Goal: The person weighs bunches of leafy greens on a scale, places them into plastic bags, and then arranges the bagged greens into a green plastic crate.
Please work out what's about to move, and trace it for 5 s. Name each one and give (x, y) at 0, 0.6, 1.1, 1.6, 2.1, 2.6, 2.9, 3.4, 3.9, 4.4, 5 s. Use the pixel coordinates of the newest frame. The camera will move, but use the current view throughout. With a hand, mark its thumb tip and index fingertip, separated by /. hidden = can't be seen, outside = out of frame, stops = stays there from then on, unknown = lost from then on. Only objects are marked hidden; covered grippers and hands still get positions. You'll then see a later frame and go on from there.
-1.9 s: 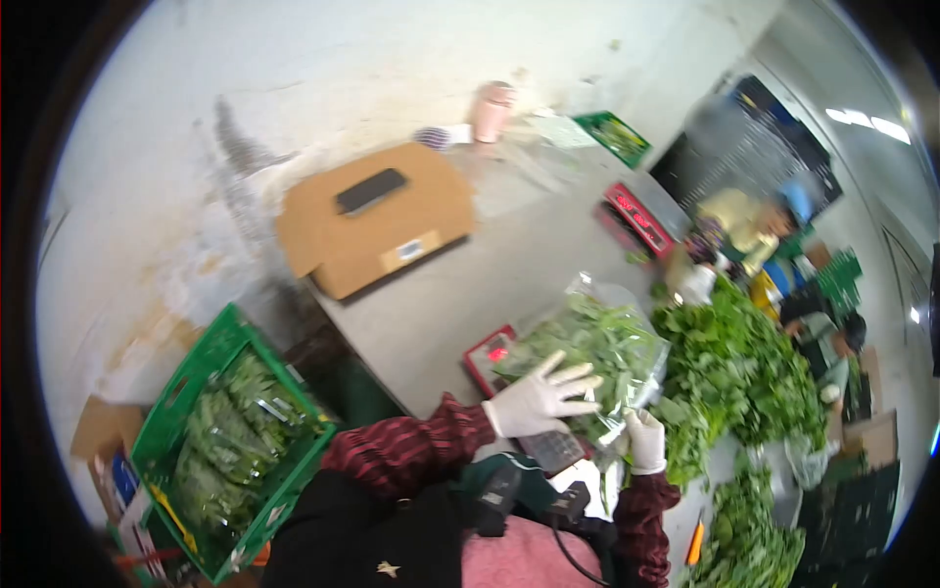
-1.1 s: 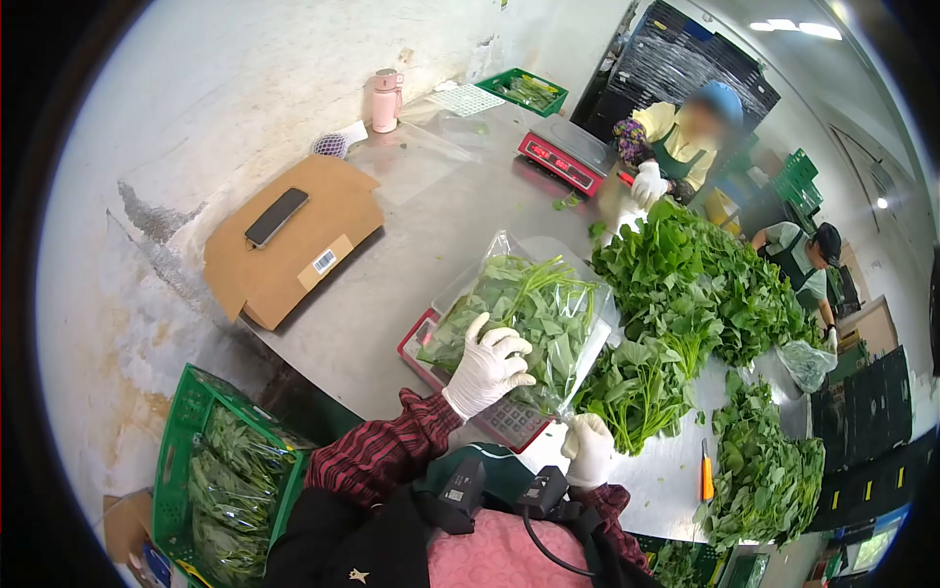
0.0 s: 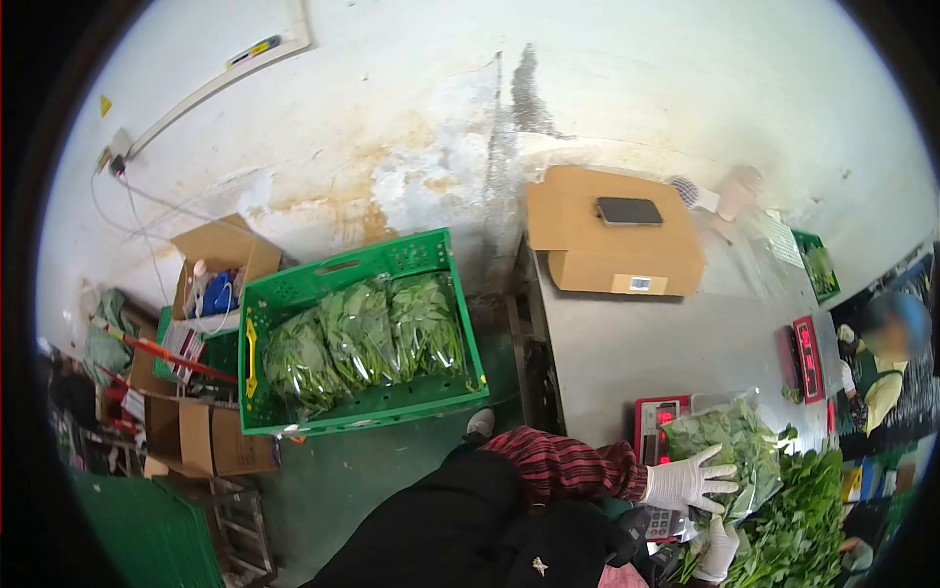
clear bag of leafy greens: (727, 453) (758, 368) (479, 363) (423, 348) (416, 339) (422, 336) (411, 340) (411, 340) (402, 339) (388, 327) (270, 306)
clear bag of leafy greens: (300, 362) (300, 362) (300, 362) (300, 362) (300, 362) (300, 362) (306, 357) (325, 344) (302, 357) (325, 347) (349, 344)
left hand: (685, 513)/(722, 508) (654, 391)/(660, 310) (414, 369)/(410, 339) (386, 334)/(387, 341) (428, 378)/(447, 342) (415, 377)/(428, 359) (308, 348)/(293, 327) (329, 339)/(306, 313) (289, 353)/(275, 330) (316, 329)/(298, 313) (244, 324)/(246, 318)
right hand: (724, 517)/(714, 515) (838, 381)/(836, 351) (603, 333)/(599, 351) (540, 308)/(533, 333) (527, 353)/(518, 373) (507, 381)/(502, 398) (473, 368)/(475, 385) (479, 375)/(500, 379) (418, 329)/(431, 300) (402, 351)/(411, 345) (279, 302)/(282, 301)

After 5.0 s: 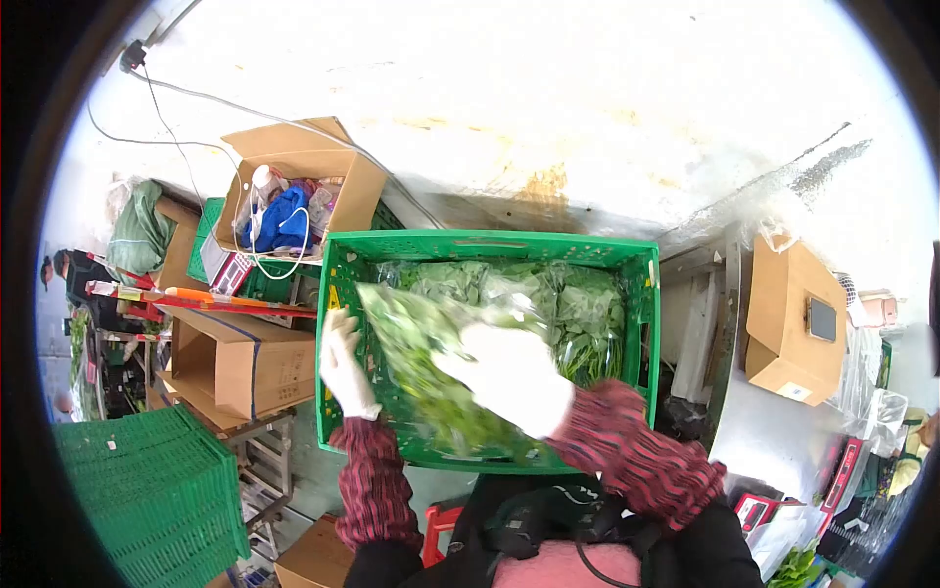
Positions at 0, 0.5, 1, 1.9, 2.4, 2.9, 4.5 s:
clear bag of leafy greens: (433, 370) (408, 331) (432, 316) (413, 359) (409, 360) (412, 361) hidden
left hand: (345, 328)/(346, 310) (416, 319)/(388, 290) (433, 286)/(421, 264) (409, 322)/(412, 305) (397, 337)/(392, 334) (388, 335)/(384, 319) unknown
right hand: (454, 368)/(454, 356) (541, 377)/(561, 382) (595, 391)/(597, 403) (436, 297)/(475, 312) (434, 302)/(447, 324) (442, 308)/(443, 319) unknown

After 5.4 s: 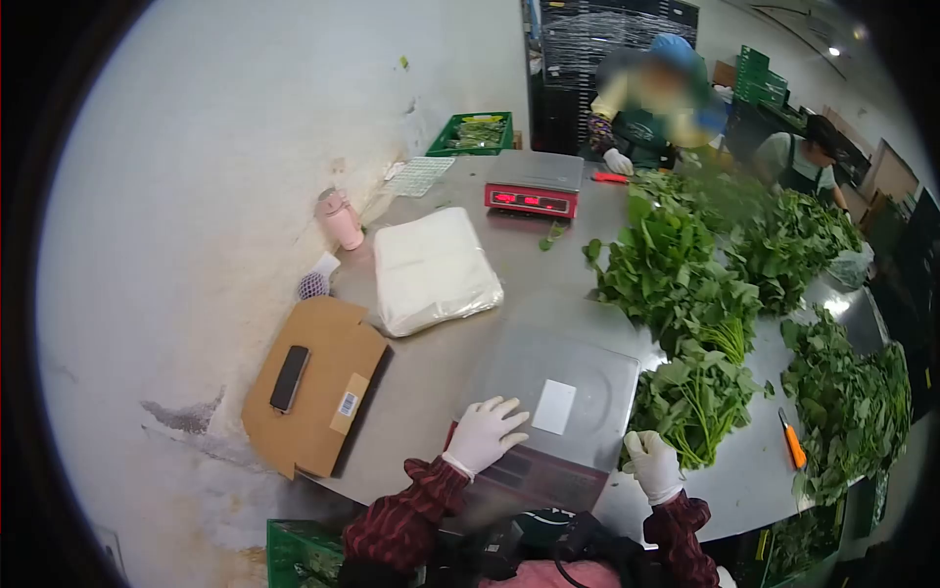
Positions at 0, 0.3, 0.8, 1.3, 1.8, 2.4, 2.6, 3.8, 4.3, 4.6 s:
left hand: (518, 427)/(519, 406) (448, 339)/(448, 329) (480, 306)/(474, 292) (427, 270)/(427, 263) (454, 298)/(452, 296) (453, 290)/(455, 289) (449, 283)/(451, 280) (453, 279)/(457, 276) stops
right hand: (627, 438)/(628, 450) (564, 430)/(572, 430) (592, 432)/(599, 439) (588, 426)/(596, 427) stops

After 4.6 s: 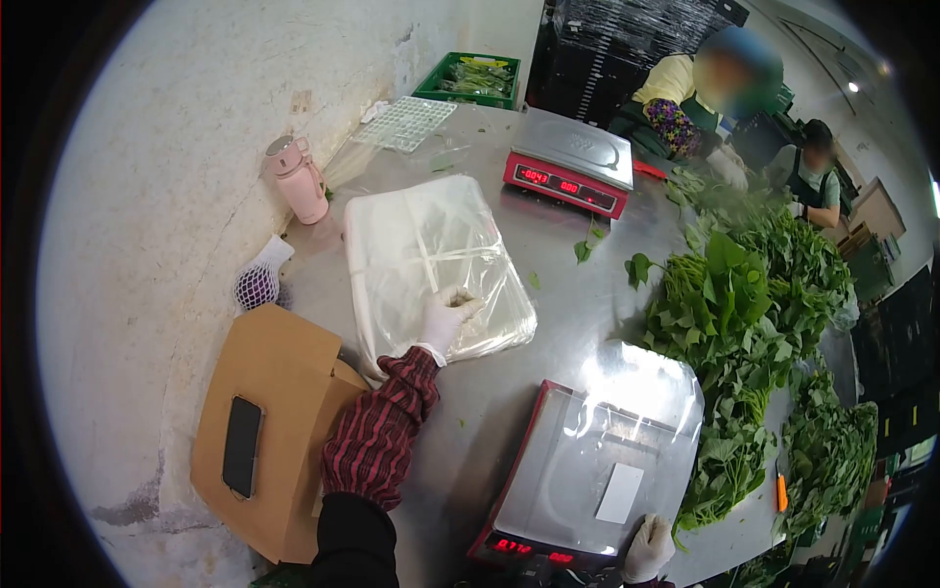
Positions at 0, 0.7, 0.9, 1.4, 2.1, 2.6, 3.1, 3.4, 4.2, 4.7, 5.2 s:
stack of clear plastic bags: (435, 270) (435, 270) (435, 270) (436, 274) (433, 249) (436, 239) (420, 273) (432, 325) (445, 347) (439, 358) (425, 343)
thin white plastic tie strip: (427, 259) (427, 259) (427, 259) (427, 259) hidden hidden (431, 246) (436, 311) (444, 354) (438, 379) (420, 320)
left hand: (480, 303)/(476, 301) (487, 301)/(484, 303) (488, 301)/(487, 297) (518, 335)/(548, 315) (503, 309)/(503, 298) (487, 284)/(489, 271) (340, 302)/(331, 293) (388, 408)/(375, 422) (490, 291)/(482, 283) (475, 296)/(454, 293) (438, 300)/(442, 274)

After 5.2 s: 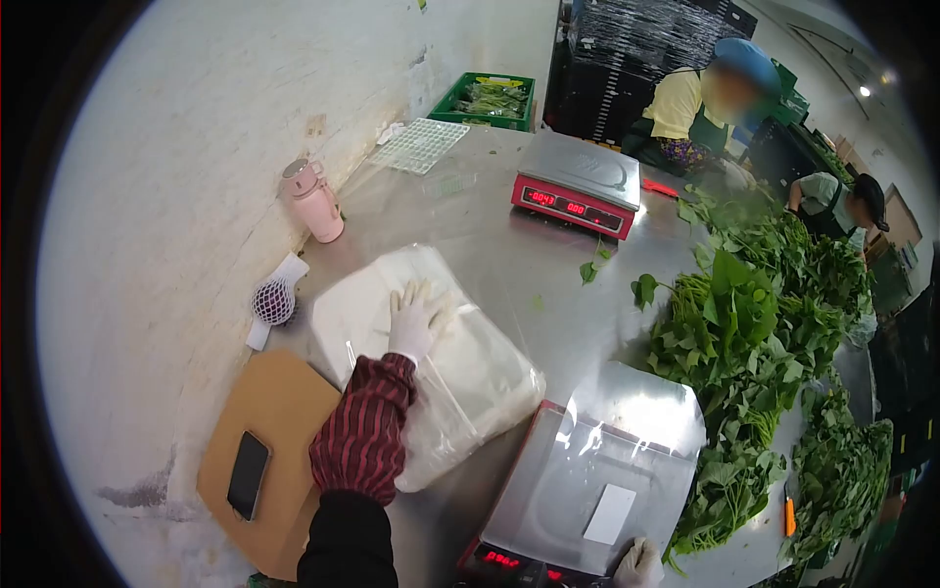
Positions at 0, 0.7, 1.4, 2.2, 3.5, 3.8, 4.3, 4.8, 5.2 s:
stack of clear plastic bags: (429, 360) (423, 363) (422, 357) (393, 352) (384, 343) (391, 347) (388, 347) (375, 351) (397, 362)
thin white plastic tie strip: (433, 335) (433, 335) (433, 335) (433, 335) (394, 344) (357, 247) (412, 340) (389, 349) (413, 431)
left hand: (442, 319)/(447, 294) (464, 381)/(464, 379) (474, 394)/(470, 390) (459, 387)/(458, 384) (469, 405)/(470, 391) (470, 393)/(469, 366) (387, 364)/(390, 345) (351, 342)/(351, 329) (334, 423)/(334, 413)
right hand: (634, 540)/(639, 542) (638, 541)/(642, 542) (646, 547)/(649, 548) (458, 339)/(488, 328) (387, 351)/(388, 342) (314, 232)/(315, 253) (412, 360)/(423, 369) (399, 363)/(408, 371) (446, 357)/(439, 337)

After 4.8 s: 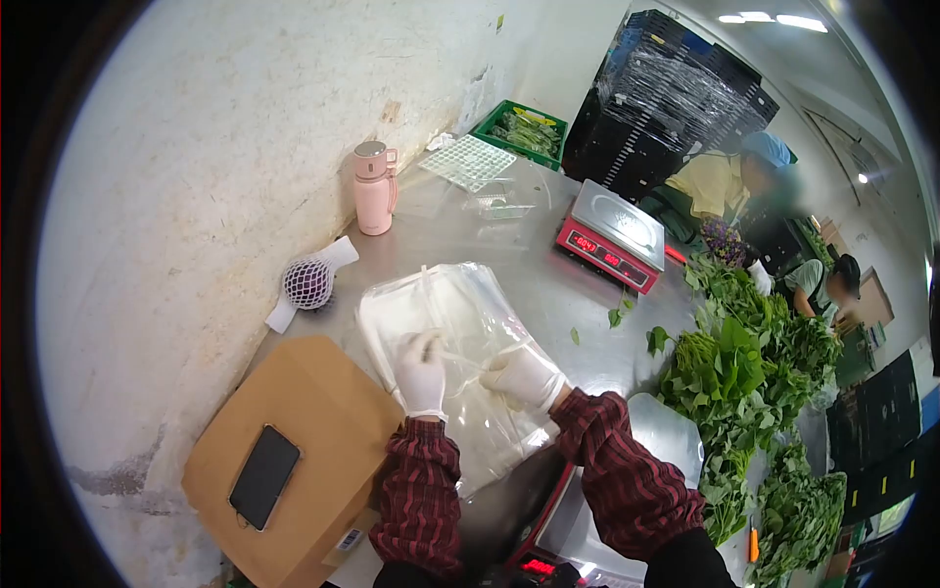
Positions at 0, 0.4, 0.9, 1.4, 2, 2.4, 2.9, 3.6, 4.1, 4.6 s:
stack of clear plastic bags: (458, 360) (461, 374) (550, 426) (505, 401) (481, 385) stops
thin white plastic tie strip: (458, 360) (473, 444) (489, 513) hidden hidden hidden hidden hidden hidden hidden
bunch of leafy greens: (727, 492) (727, 492) (727, 492) (727, 492) (727, 492) (727, 492) (727, 492) (716, 519) (762, 523) (779, 496)
left hand: (427, 347)/(430, 334) (408, 430)/(410, 420) (392, 552)/(393, 542) (517, 448)/(511, 438) (614, 552)/(631, 526) outside (675, 568)/(676, 565) (697, 551)/(690, 538) (748, 557)/(743, 543) (748, 552)/(752, 539)
right hand: (485, 375)/(489, 384) (515, 376)/(506, 355) (655, 459)/(648, 451) outside outside (702, 578)/(703, 580) (712, 561)/(716, 560) (723, 539)/(712, 546) (746, 561)/(740, 560) (767, 574)/(772, 556)

